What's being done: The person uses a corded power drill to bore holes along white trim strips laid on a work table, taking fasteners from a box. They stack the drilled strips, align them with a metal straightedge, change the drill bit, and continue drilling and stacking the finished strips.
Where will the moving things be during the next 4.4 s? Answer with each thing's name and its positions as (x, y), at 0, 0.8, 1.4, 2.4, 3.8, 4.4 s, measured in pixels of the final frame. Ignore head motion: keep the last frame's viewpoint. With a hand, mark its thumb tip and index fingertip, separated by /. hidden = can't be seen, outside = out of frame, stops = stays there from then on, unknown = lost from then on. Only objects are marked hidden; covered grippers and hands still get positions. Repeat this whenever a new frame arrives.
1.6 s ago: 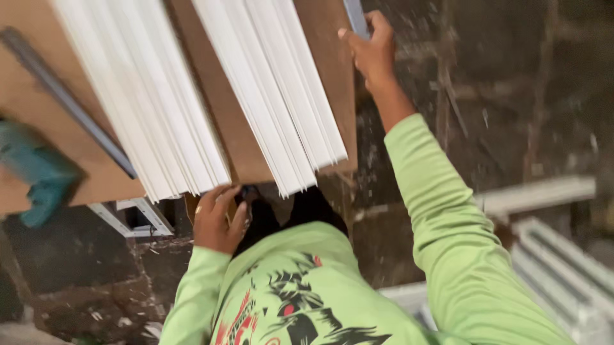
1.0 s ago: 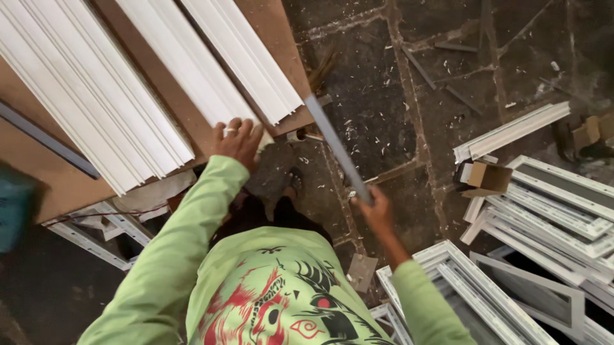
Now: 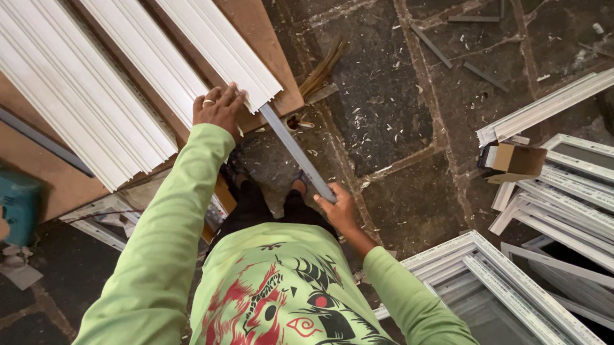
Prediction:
white ribbed trim strip: (221, 50) (220, 51) (191, 27) outside outside (187, 40)
grey metal channel: (298, 153) (301, 151) (293, 154) (253, 143) (303, 139) (282, 150)
left hand: (231, 132)/(244, 93) (232, 127)/(244, 94) (210, 91)/(250, 63) outside (149, 46)/(194, 2) (216, 89)/(245, 70)
right hand: (316, 197)/(324, 192) (319, 190)/(326, 184) (312, 197)/(320, 192) (291, 209)/(286, 197) (314, 181)/(316, 176) (294, 169)/(289, 182)

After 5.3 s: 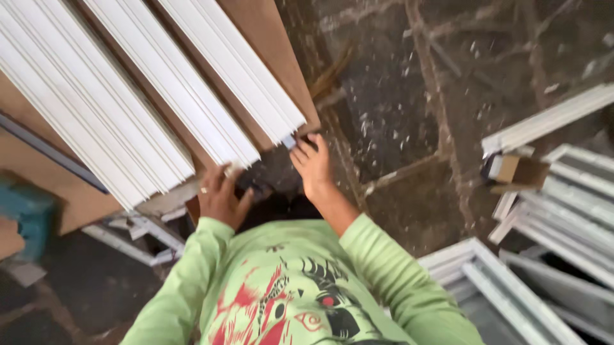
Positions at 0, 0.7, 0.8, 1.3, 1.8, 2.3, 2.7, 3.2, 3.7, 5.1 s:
white ribbed trim strip: (178, 84) (178, 84) (178, 84) (178, 84) (178, 84) (178, 84) (178, 84) (178, 84) (206, 93) (218, 77)
grey metal channel: hidden outside outside outside (330, 26) (354, 68) (339, 79) (295, 204) (277, 193) (252, 169)
left hand: (250, 193)/(238, 168) (285, 264)/(269, 260) (291, 267)/(275, 264) (283, 260)/(269, 253) (268, 199)/(261, 179) (256, 161)/(231, 126) (243, 156)/(225, 126) (214, 142)/(229, 116) (209, 141)/(226, 115) (267, 178)/(276, 149)
right hand: (322, 137)/(311, 135) outside outside outside (335, 53)/(344, 51) (376, 117)/(380, 97) (388, 101)/(375, 82) (332, 222)/(321, 228) (305, 212)/(290, 215) (319, 142)/(314, 150)

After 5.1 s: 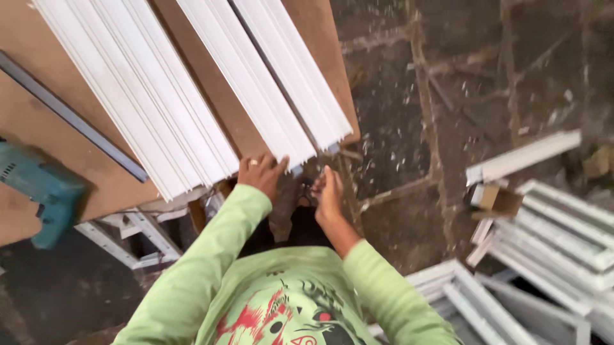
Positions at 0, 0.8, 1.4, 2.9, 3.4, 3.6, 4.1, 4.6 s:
white ribbed trim strip: (248, 81) (276, 117) stops
white ribbed trim strip: (163, 88) (163, 88) (163, 88) (221, 107) (222, 106) (222, 104) (226, 108) (230, 104)
grey metal channel: hidden outside outside (278, 197) (272, 192) (274, 190) (267, 178) (270, 167)
grey metal channel: hidden outside outside (274, 104) stops
left hand: (274, 185)/(287, 157) (278, 270)/(268, 248) (278, 206)/(271, 188) (207, 131)/(204, 105) (209, 133)/(220, 111) (212, 135)/(223, 112) (216, 137)/(227, 114) (239, 152)/(236, 118)
right hand: (330, 155)/(323, 162) outside (303, 28)/(296, 33) (300, 235)/(303, 243) (291, 232)/(293, 241) (294, 229)/(295, 240) (291, 169)/(273, 181) (301, 165)/(282, 162)

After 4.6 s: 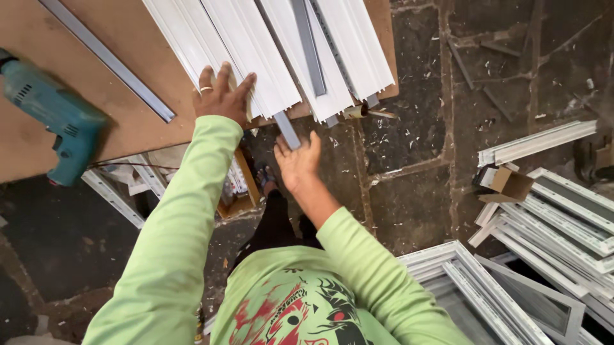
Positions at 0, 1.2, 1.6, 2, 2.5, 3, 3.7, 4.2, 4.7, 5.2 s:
white ribbed trim strip: (251, 56) (262, 76) stops
white ribbed trim strip: (192, 46) (199, 71) (202, 73) (205, 76) (209, 83) (207, 79) (215, 91) stops
grey metal channel: (287, 130) (282, 118) stops
grey metal channel: (309, 47) (328, 68) (278, 187) (264, 170) (264, 169) (253, 160) (241, 140) stops
long grey metal channel: (109, 59) (109, 59) (109, 59) (109, 59) (109, 59) (109, 59) (111, 62) (244, 108) (316, 202) (282, 204)
left hand: (254, 114)/(253, 76) (214, 107)/(183, 79) (211, 105)/(181, 78) (210, 103)/(179, 74) (215, 105)/(184, 77) (218, 108)/(186, 80) (171, 97)/(154, 97) (277, 188)/(282, 171) (213, 86)/(199, 53) (206, 91)/(196, 53)
right hand: (317, 132)/(296, 128) (330, 117)/(329, 115) (297, 220)/(301, 223) (280, 206)/(285, 211) (280, 206)/(285, 214) (266, 150)/(256, 162) (291, 154)/(282, 155) (239, 112)/(235, 104) (320, 198)/(316, 209) (284, 198)/(282, 214)

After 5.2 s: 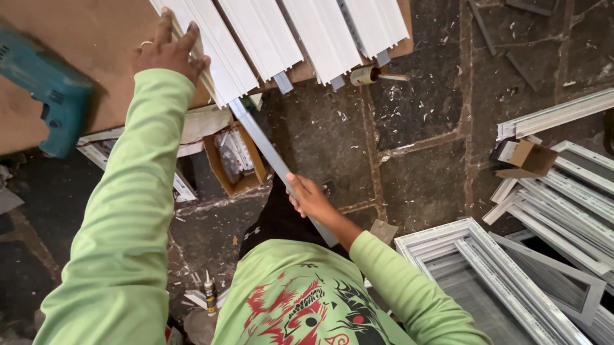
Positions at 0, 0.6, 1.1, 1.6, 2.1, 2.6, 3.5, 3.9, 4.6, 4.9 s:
white ribbed trim strip: (213, 50) (213, 50) (213, 50) (213, 50) (213, 50) (199, 37) (196, 38) (196, 38) (192, 27) outside
long grey metal channel: (286, 177) (277, 170) (271, 163) (270, 155) (273, 161) (282, 172) (270, 167) (266, 161) (283, 174) (317, 173)
left hand: (206, 62)/(194, 21) (209, 61)/(197, 21) (210, 60)/(195, 19) (212, 59)/(196, 16) (209, 60)/(193, 18) (200, 62)/(186, 21) (201, 63)/(186, 24) (201, 63)/(186, 24) (201, 61)/(185, 24) (244, 65)/(233, 27)
right hand: (290, 175)/(289, 192) (278, 164)/(275, 181) (266, 147)/(264, 165) (259, 130)/(257, 149) (270, 146)/(267, 163) (283, 165)/(281, 182) (266, 156)/(263, 174) (258, 142)/(256, 162) (284, 168)/(281, 184) (317, 167)/(312, 186)

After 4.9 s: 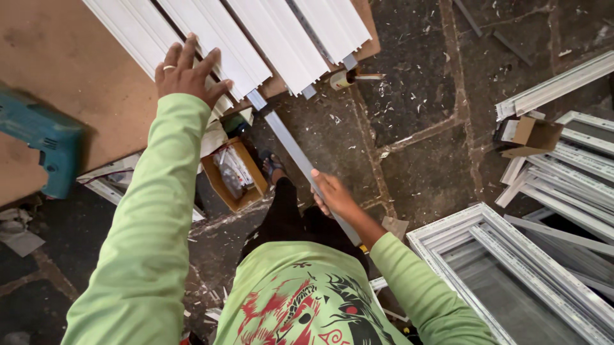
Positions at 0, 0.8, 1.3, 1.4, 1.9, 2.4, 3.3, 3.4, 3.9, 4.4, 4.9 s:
long grey metal channel: (314, 179) (298, 157) (299, 156) (299, 156) (295, 150) (292, 148) (341, 163) (339, 160) (336, 147) (333, 148) (327, 144)
left hand: (231, 85)/(216, 50) (232, 86)/(217, 51) (234, 87)/(217, 52) (234, 87)/(218, 52) (233, 88)/(218, 52) (231, 86)/(215, 50) (256, 70)/(261, 48) (255, 71)/(260, 49) (253, 71)/(259, 49) (250, 70)/(257, 48) (245, 73)/(255, 50)
right hand: (315, 173)/(314, 192) (301, 149)/(303, 170) (298, 143)/(300, 165) (297, 142)/(299, 164) (288, 132)/(291, 153) (283, 127)/(286, 149) (346, 158)/(345, 177) (343, 156)/(344, 177) (339, 142)/(340, 164) (334, 140)/(335, 162) (326, 131)/(327, 153)

